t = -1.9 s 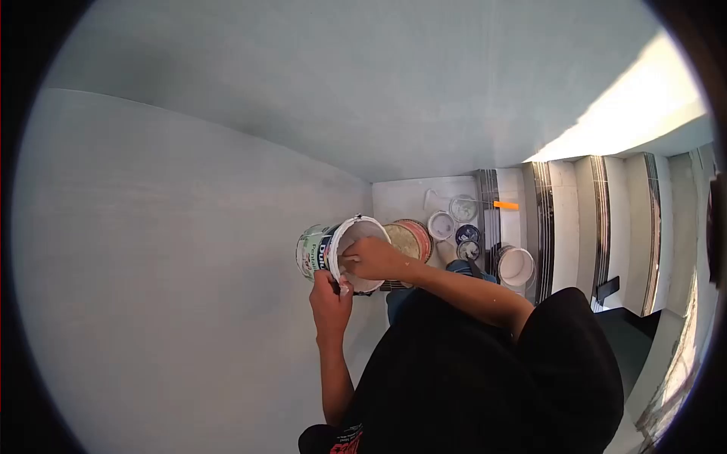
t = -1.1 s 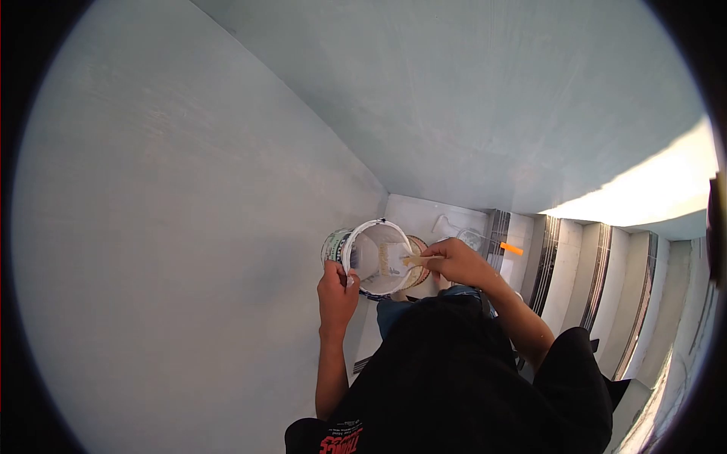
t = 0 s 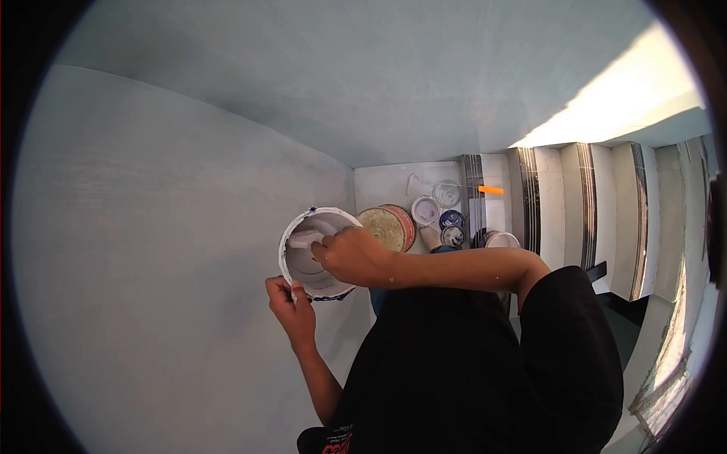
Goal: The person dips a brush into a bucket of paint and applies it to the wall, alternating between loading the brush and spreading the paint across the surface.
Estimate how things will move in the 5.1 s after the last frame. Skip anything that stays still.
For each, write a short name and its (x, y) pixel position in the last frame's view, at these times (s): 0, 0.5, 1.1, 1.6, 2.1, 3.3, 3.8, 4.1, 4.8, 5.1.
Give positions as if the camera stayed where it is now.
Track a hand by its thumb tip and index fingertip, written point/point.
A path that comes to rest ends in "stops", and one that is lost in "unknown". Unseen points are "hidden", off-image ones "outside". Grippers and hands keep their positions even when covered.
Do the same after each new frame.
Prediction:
green and white paint bucket: (323, 253) (322, 250) (319, 251) (317, 251) (323, 247) (354, 252) stops
wooden-handled paintbrush: (309, 241) (309, 251) (312, 237) (313, 250) (324, 233) (353, 185) (339, 164) (360, 176) (343, 162) (366, 169)
left hand: (293, 280)/(290, 288) (294, 277)/(290, 287) (298, 277)/(291, 287) (302, 276)/(295, 285) (307, 273)/(303, 283) (361, 266)/(355, 271) (355, 266)/(353, 272) (355, 265)/(352, 272) (350, 262)/(347, 270) (349, 261)/(347, 271)
right hand: (332, 261)/(329, 251) (337, 270)/(329, 264) (318, 239)/(332, 235) (313, 255)/(324, 252) (339, 215)/(340, 222) (358, 197)/(355, 194) (343, 174)/(340, 171) (361, 183)/(360, 183) (347, 175)/(346, 171) (367, 176)/(366, 176)

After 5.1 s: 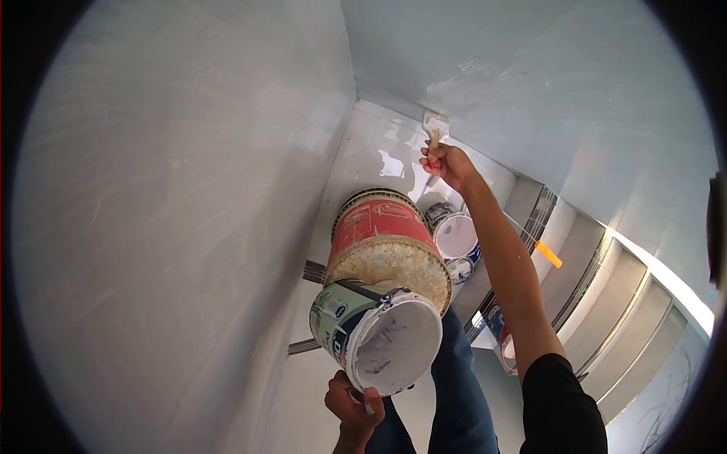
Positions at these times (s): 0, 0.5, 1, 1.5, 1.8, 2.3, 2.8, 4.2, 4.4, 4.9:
green and white paint bucket: (377, 336) (378, 339) (377, 336) (376, 332) (375, 334) (371, 336) (371, 333) outside outside outside
wooden-handled paintbrush: (435, 134) (547, 135) (487, 114) (423, 142) (424, 132) (424, 147) (446, 138) hidden hidden hidden
left hand: (377, 388)/(353, 382) (380, 387)/(357, 384) (388, 390)/(361, 383) (374, 387)/(357, 373) (371, 386)/(356, 373) (354, 386)/(335, 378) (349, 377)/(332, 378) outside outside outside
right hand: (431, 149)/(425, 146) (532, 207)/(515, 167) (452, 139)/(454, 131) (420, 158)/(414, 156) (427, 141)/(424, 138) (428, 158)/(423, 160) (447, 155)/(440, 157) unknown

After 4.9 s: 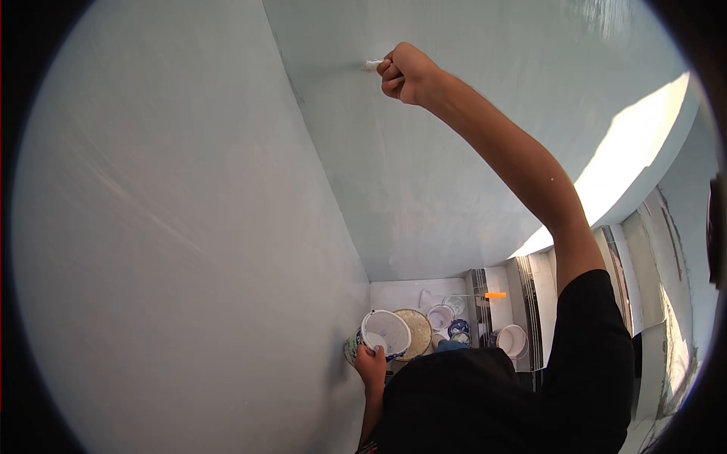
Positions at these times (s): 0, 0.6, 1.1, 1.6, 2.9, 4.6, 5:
wooden-handled paintbrush: (377, 64) outside (409, 197) (381, 110) (396, 155) outside outside
left hand: (380, 347)/(371, 353) (380, 349)/(371, 355) (379, 350)/(372, 356) (378, 350)/(370, 356) (381, 344)/(366, 341) (379, 296)/(366, 296) (382, 311)/(369, 311)
right hand: (394, 69)/(388, 63) outside (411, 203)/(406, 214) (384, 107)/(388, 105) (405, 175)/(402, 178) outside outside

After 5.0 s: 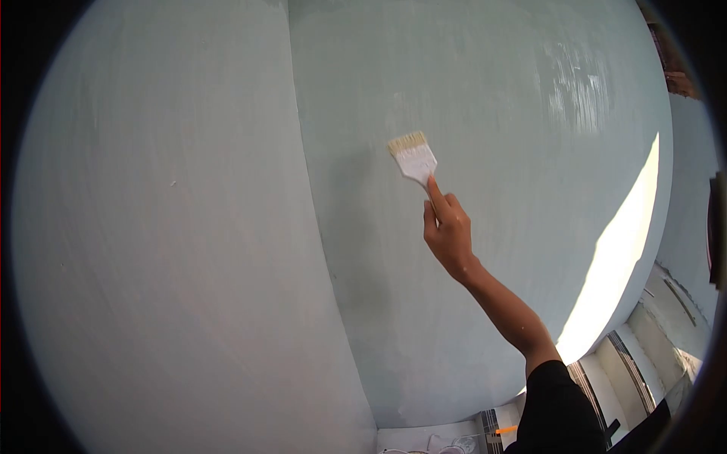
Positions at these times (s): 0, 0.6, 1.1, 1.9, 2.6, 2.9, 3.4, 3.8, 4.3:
wooden-handled paintbrush: (420, 168) (421, 280) (413, 339) (416, 382) (419, 432) (416, 421) (416, 393) (421, 387) (413, 427)
right hand: (425, 171)/(426, 141) (424, 307)/(427, 286) (419, 361)/(422, 344) (417, 398)/(419, 386) (424, 434)/(420, 437) (418, 423)/(415, 425) (421, 396)/(417, 399) (427, 395)/(421, 398) (416, 429)/(413, 430)

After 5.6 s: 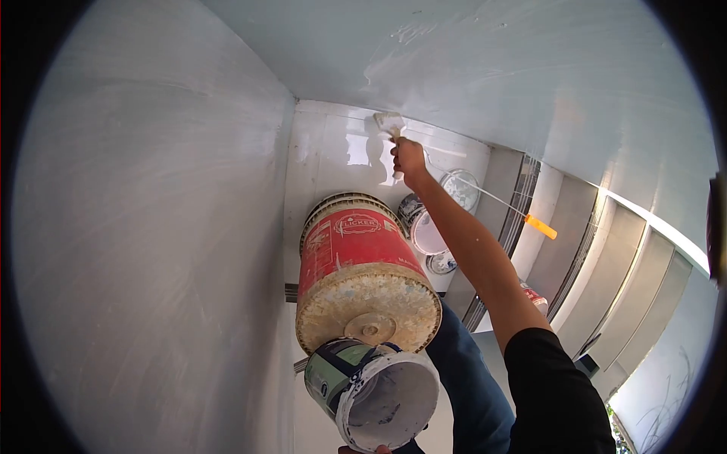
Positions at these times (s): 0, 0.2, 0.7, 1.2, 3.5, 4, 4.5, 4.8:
green and white paint bucket: (373, 394) (372, 396) outside hidden hidden hidden hidden hidden
wooden-handled paintbrush: (393, 128) (395, 117) (623, 122) hidden hidden hidden hidden hidden
left hand: (376, 443)/outside (379, 444)/outside outside outside unknown
right hand: (398, 138)/(389, 141) (397, 124)/(389, 127) (626, 149)/(606, 149) unknown

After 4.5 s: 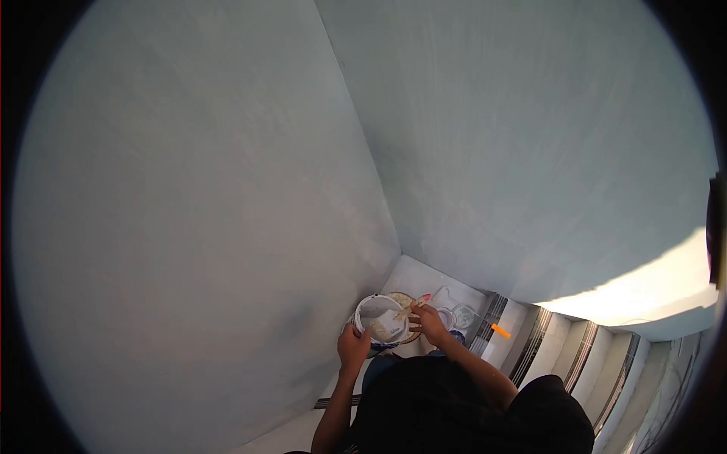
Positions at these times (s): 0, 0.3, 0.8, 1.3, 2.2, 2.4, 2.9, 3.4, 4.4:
green and white paint bucket: (379, 321) (380, 318) (379, 318) (384, 314) (394, 313) (395, 315) (401, 318) (403, 315) (412, 314)
wooden-handled paintbrush: (398, 317) (397, 315) (402, 315) (396, 311) (400, 307) (414, 305) (425, 308) (430, 306) (425, 315)
left hand: (367, 329)/(358, 335) (368, 329)/(359, 337) (363, 323)/(356, 337) (376, 324)/(369, 335) (378, 323)/(371, 335) (381, 325)/(374, 335) (386, 326)/(378, 336) (388, 323)/(379, 332) (399, 319)/(388, 324)
right hand: (414, 302)/(409, 309) (409, 301)/(405, 305) (412, 315)/(412, 307) (392, 314)/(398, 310) (406, 311)/(404, 305) (422, 306)/(419, 305) (435, 305)/(431, 306) (436, 304)/(435, 304) (436, 317)/(438, 315)

